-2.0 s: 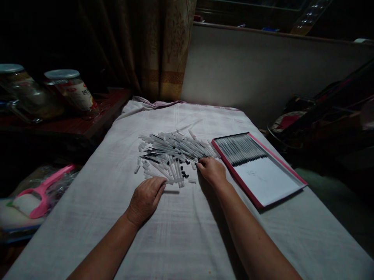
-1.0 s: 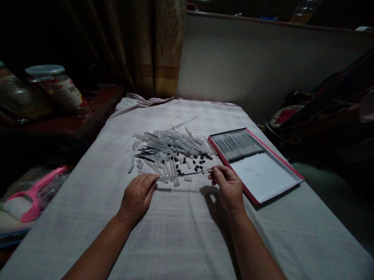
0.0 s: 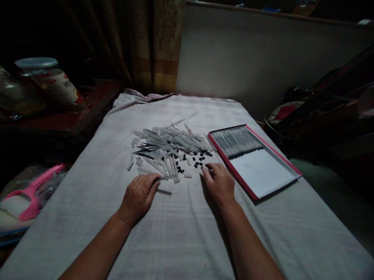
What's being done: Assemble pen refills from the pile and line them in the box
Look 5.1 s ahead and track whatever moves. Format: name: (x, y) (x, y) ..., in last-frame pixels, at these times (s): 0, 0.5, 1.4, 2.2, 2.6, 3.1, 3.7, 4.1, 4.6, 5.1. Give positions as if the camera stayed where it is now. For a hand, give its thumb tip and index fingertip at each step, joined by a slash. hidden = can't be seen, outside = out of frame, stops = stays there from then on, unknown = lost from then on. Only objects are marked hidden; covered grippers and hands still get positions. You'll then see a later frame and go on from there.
translucent pen barrel: (162, 178) (163, 179) (167, 181) (168, 184) (168, 183) (168, 183) (169, 183) (170, 184) (186, 174) (205, 166)
small black end plug: (205, 166) (195, 171) (180, 179) (182, 182) (183, 182) (183, 181) (183, 182) (183, 183) (198, 173) hidden
left hand: (158, 183)/(160, 178) (159, 184)/(162, 178) (161, 186)/(165, 180) (162, 188)/(167, 181) (162, 188)/(166, 182) (162, 188)/(166, 181) (162, 188)/(166, 181) (163, 188)/(168, 182) (180, 181)/(184, 174) (194, 170)/(200, 166)
right hand: (204, 168)/(203, 166) (196, 173)/(192, 167) (184, 181)/(177, 178) (183, 182)/(181, 185) (183, 184)/(181, 189) (184, 185)/(181, 182) (185, 185)/(181, 183) (185, 184)/(181, 185) (199, 171)/(195, 175) (221, 161)/(212, 169)

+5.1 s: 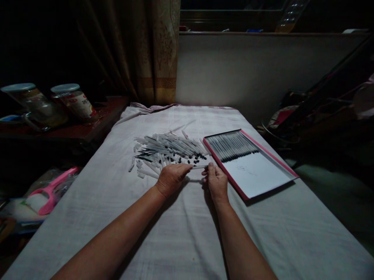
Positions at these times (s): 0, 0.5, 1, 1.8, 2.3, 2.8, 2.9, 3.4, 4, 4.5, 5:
translucent pen barrel: (197, 167) (197, 168) (207, 163) (176, 178) (168, 181) (164, 182) (166, 182) (229, 150) (233, 145) (231, 145) hidden
translucent pen cap: hidden hidden (180, 156) (156, 182) (155, 183) (153, 183) (154, 182) hidden hidden hidden hidden
left hand: (187, 172)/(193, 168) (190, 173)/(194, 167) (186, 164)/(183, 163) (159, 184)/(159, 182) (158, 185)/(160, 184) (156, 185)/(158, 184) (157, 184)/(159, 183) (151, 173)/(153, 172) (152, 174)/(153, 174) (153, 174)/(154, 174) (147, 172)/(150, 182)
right hand: (209, 163)/(204, 170) (204, 164)/(203, 166) (221, 159)/(218, 164) (189, 168)/(190, 174) (180, 178)/(179, 181) (174, 183)/(175, 193) (175, 183)/(176, 193) (230, 150)/(228, 154) (236, 145)/(236, 146) (235, 146)/(234, 147) (197, 143)/(195, 140)

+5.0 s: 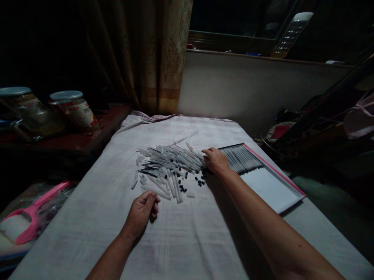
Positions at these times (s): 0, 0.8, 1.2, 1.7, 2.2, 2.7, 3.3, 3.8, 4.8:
translucent pen barrel: (203, 154) (155, 194) (147, 182) (150, 185) (156, 186) (162, 193) (166, 196) stops
black ink refill: hidden hidden hidden (167, 166) (175, 168) (186, 182) (177, 191) hidden hidden
left hand: (157, 192)/(158, 203) (150, 188)/(153, 188) (147, 186)/(154, 186) (152, 188)/(153, 187) (155, 192)/(157, 187) (161, 199)/(163, 192) (166, 202)/(168, 195) stops
right hand: (205, 157)/(202, 153) (163, 197)/(161, 195) (169, 166)/(169, 165) (171, 168)/(171, 167) (182, 167)/(181, 167) (206, 172)/(207, 174) (185, 189)/(181, 186) (187, 192)/(187, 191) (184, 197)/(181, 191)

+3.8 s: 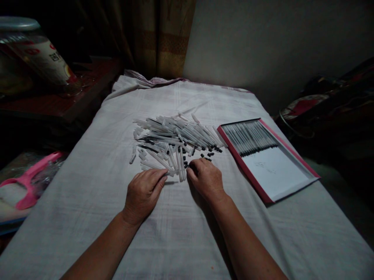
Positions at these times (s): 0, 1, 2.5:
small black end plug: (190, 166) (186, 172) (183, 177)
right hand: (190, 168)/(190, 168) (188, 175)/(184, 168) (186, 181)/(180, 175)

